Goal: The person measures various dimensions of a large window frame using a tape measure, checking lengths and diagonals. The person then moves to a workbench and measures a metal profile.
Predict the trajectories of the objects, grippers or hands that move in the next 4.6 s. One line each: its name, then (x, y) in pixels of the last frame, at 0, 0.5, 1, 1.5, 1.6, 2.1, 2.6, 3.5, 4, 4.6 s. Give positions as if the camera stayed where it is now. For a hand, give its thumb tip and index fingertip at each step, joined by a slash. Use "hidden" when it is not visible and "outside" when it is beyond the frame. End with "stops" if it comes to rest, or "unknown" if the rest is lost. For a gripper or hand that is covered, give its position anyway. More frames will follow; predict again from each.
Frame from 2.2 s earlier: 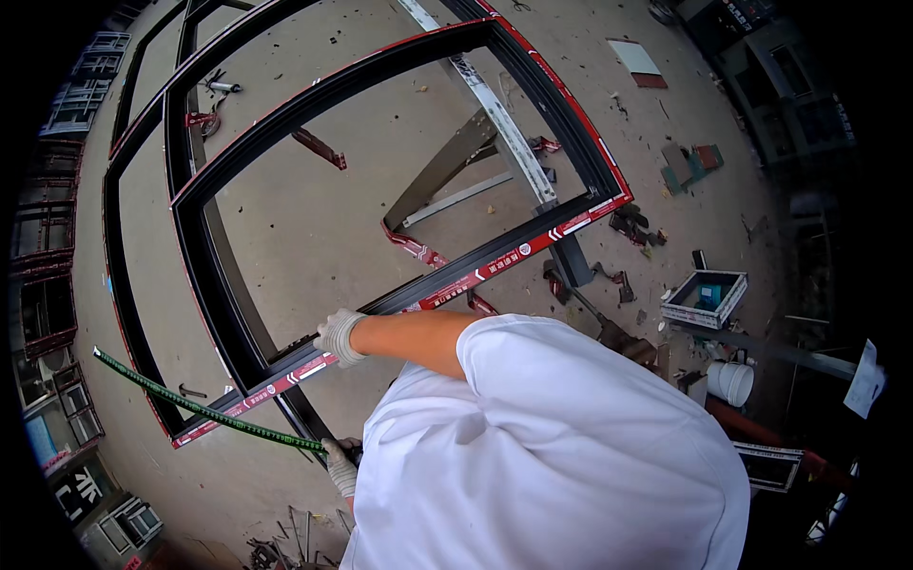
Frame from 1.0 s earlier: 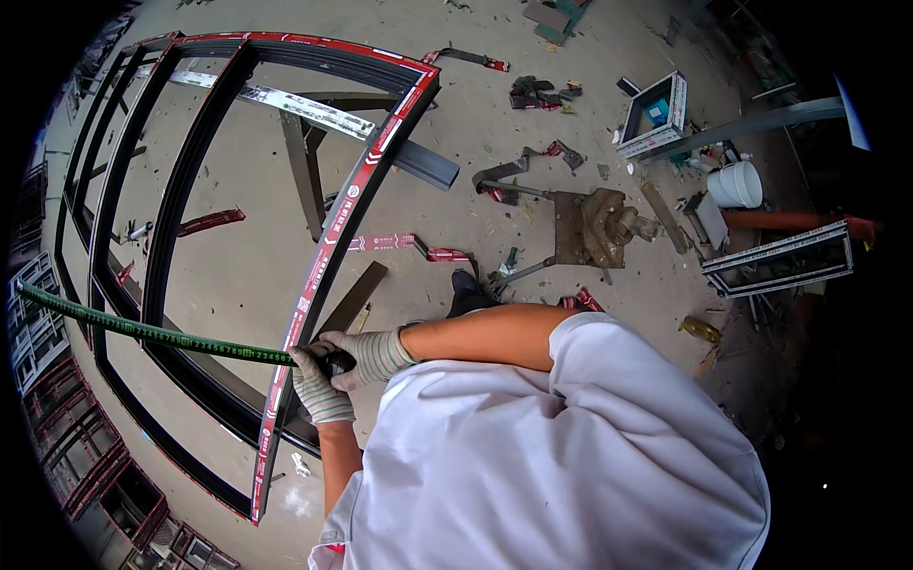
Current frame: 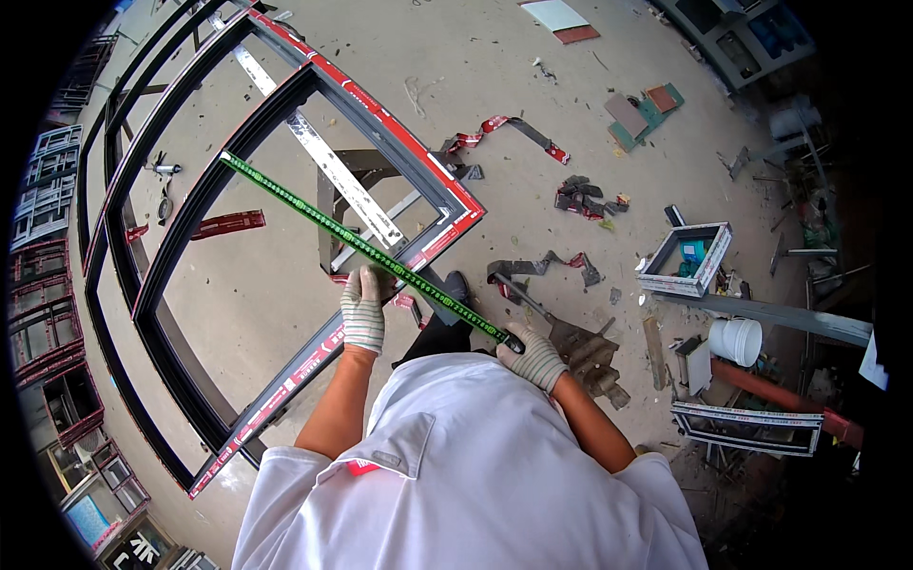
tape measure with green blade and black case: (511, 342) (547, 282) (553, 194) (595, 112) (589, 109) (529, 52) (451, 22) (317, 12) (283, 45) (280, 53)
left hand: (366, 267)/(382, 272) (399, 242)/(405, 245) (399, 239)/(397, 246) (434, 210)/(431, 219) (437, 215)/(435, 221) (445, 221)/(441, 227) (430, 190)/(422, 204) (398, 153)/(400, 158) (406, 173)/(408, 163) (412, 179)/(412, 169)
right hand: (500, 349)/(506, 329) (535, 290)/(536, 270) (547, 201)/(534, 186) (595, 118)/(581, 109) (589, 115)/(575, 108) (530, 58)/(513, 58) (457, 22)/(440, 30) (323, 13)/(312, 27) (290, 48)/(285, 62) (287, 56)/(286, 69)

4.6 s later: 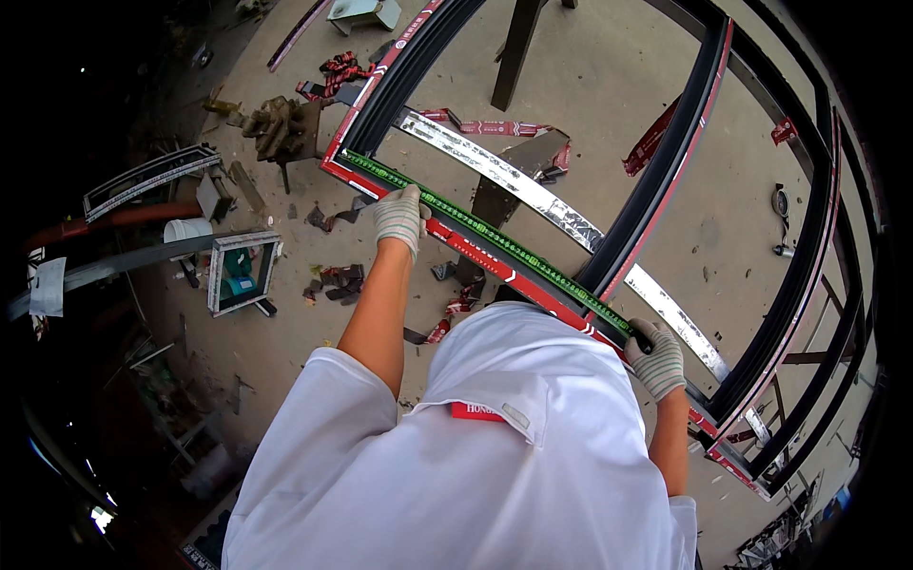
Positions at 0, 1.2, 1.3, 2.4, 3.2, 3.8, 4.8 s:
tape measure with green blade and black case: (639, 339) (610, 332) (610, 332) (605, 331) stops
left hand: (414, 184)/(419, 196) (387, 173)/(390, 186) stops
right hand: (635, 341)/(634, 323) (614, 326)/(612, 326) stops

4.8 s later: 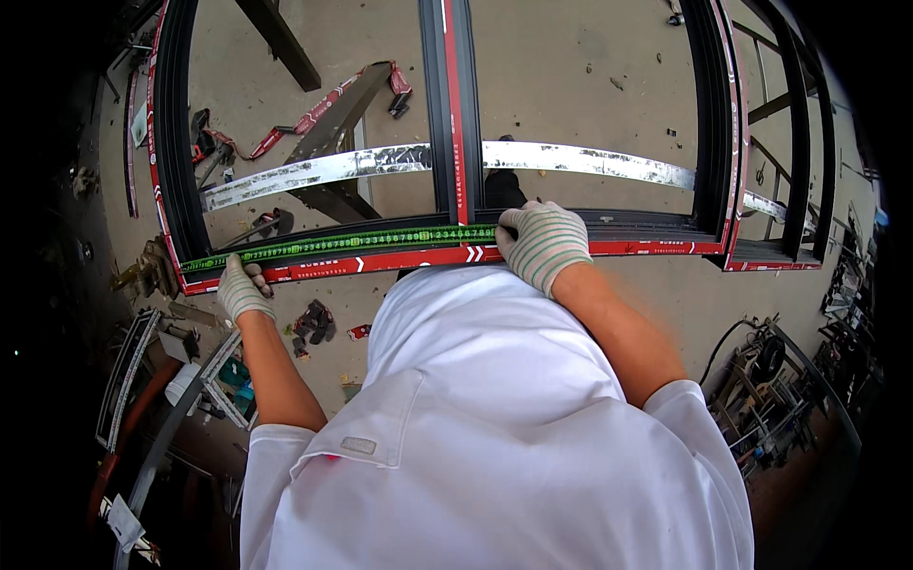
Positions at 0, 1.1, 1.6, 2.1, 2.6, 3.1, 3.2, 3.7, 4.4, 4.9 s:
tape measure with green blade and black case: (509, 232) (524, 159) (574, 46) outside hidden hidden hidden hidden hidden hidden
left hand: (229, 254)/(246, 262) (244, 249)/(260, 255) (338, 147)/(331, 144) (482, 33)/(426, 7) (476, 42)/(433, 24) (475, 42)/(434, 18) (476, 43)/(434, 19) (476, 44)/(433, 22) (468, 49)/(428, 16) (469, 53)/(426, 19)
right hand: (506, 229)/(510, 228) (515, 157)/(521, 156) (561, 43)/(566, 45) outside unknown

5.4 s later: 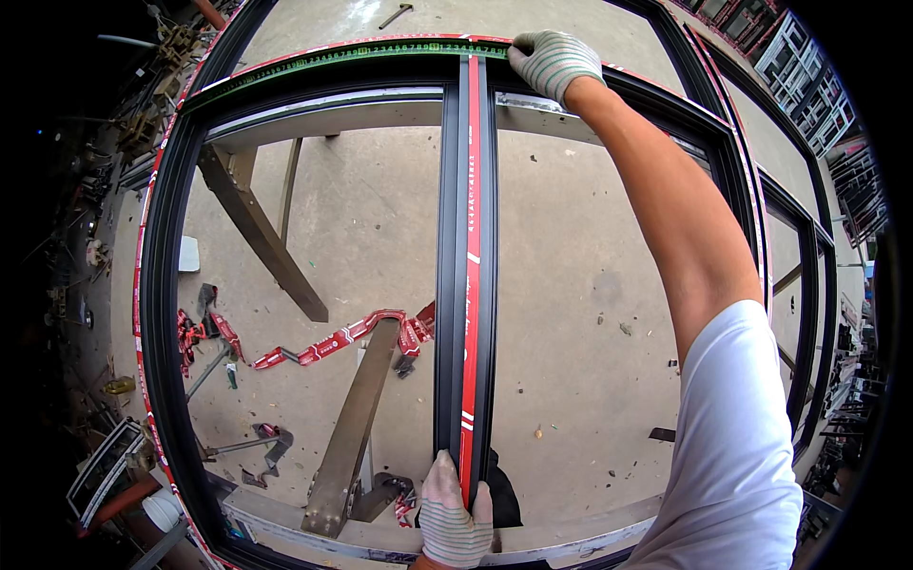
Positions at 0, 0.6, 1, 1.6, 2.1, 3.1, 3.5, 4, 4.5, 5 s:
tape measure with green blade and black case: (522, 51) (605, 170) (661, 462) (680, 560) (720, 554) (705, 539) (699, 536) stops
left hand: (478, 491)/(441, 458) (476, 481)/(445, 448) (469, 464)/(439, 428) (453, 508)/(425, 481) outside outside outside stops
right hand: (513, 49)/(520, 44) (592, 166)/(592, 163) (655, 457)/(655, 451) (676, 558)/(678, 550) (711, 531)/(710, 528) (699, 530)/(700, 521) stops

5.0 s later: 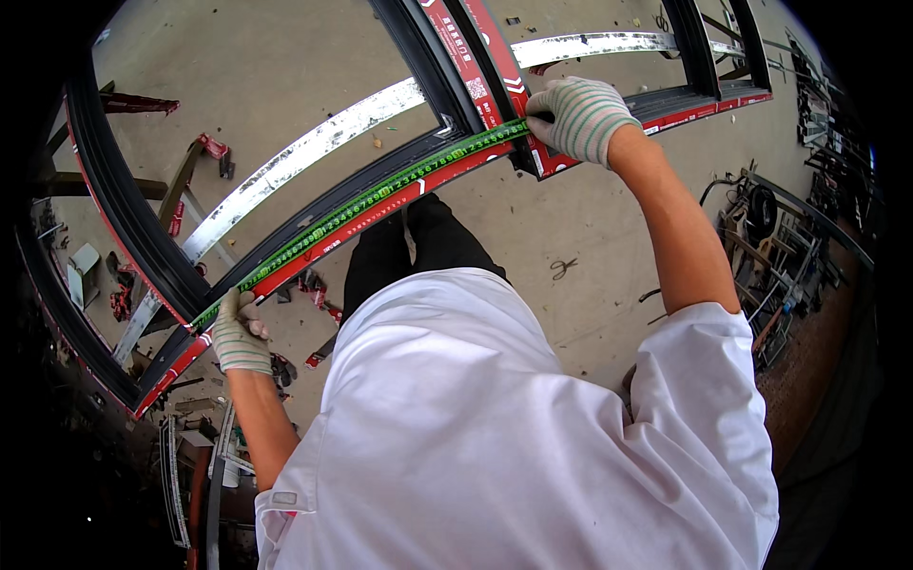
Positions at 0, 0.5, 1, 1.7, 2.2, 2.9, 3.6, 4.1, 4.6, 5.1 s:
tape measure with green blade and black case: (541, 123) (542, 122) (538, 123) (752, 161) (753, 107) (720, 90) (704, 92) (721, 86) (731, 92) (733, 93)
left hand: (229, 286)/(244, 295) (228, 283)/(244, 290) (214, 286)/(231, 288) (524, 105)/(524, 119) (583, 116)/(591, 128) (542, 130)/(551, 138) (524, 133)/(529, 142) (604, 103)/(595, 109) (702, 94)/(689, 96) (697, 96)/(681, 98)
right hand: (537, 118)/(540, 113) (536, 115)/(536, 110) (554, 122)/(545, 112) (731, 153)/(730, 147) (734, 107)/(732, 102) (718, 88)/(713, 85) (718, 88)/(711, 87) (722, 84)/(713, 82) (731, 88)/(723, 85) (733, 91)/(725, 87)

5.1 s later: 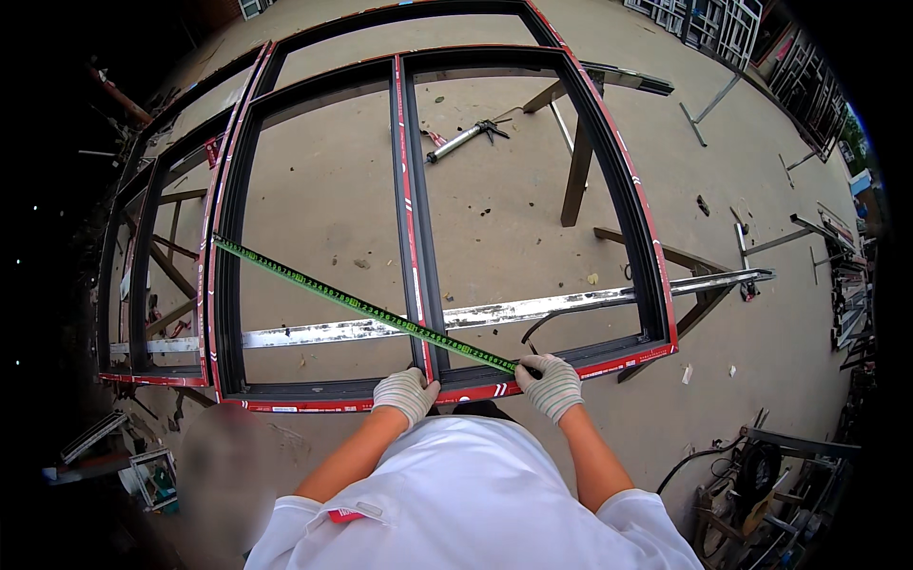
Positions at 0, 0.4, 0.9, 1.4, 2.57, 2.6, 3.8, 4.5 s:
tape measure with green blade and black case: (529, 372) (532, 368) (538, 368) (535, 366) (310, 356) (304, 354) (207, 375) (209, 379)
left hand: (438, 385)/(420, 387) (437, 383)/(425, 387) (416, 360)/(417, 370) (381, 370)/(389, 379) (232, 437)/(240, 439) (230, 434)/(237, 437) (163, 373)/(161, 364) (167, 376)/(166, 372)
right hand: (519, 370)/(523, 366) (521, 366)/(524, 360) (527, 363)/(529, 357) (525, 363)/(527, 359) (300, 359)/(310, 351) (295, 357)/(306, 350) (247, 374)/(247, 368) (244, 378)/(245, 372)

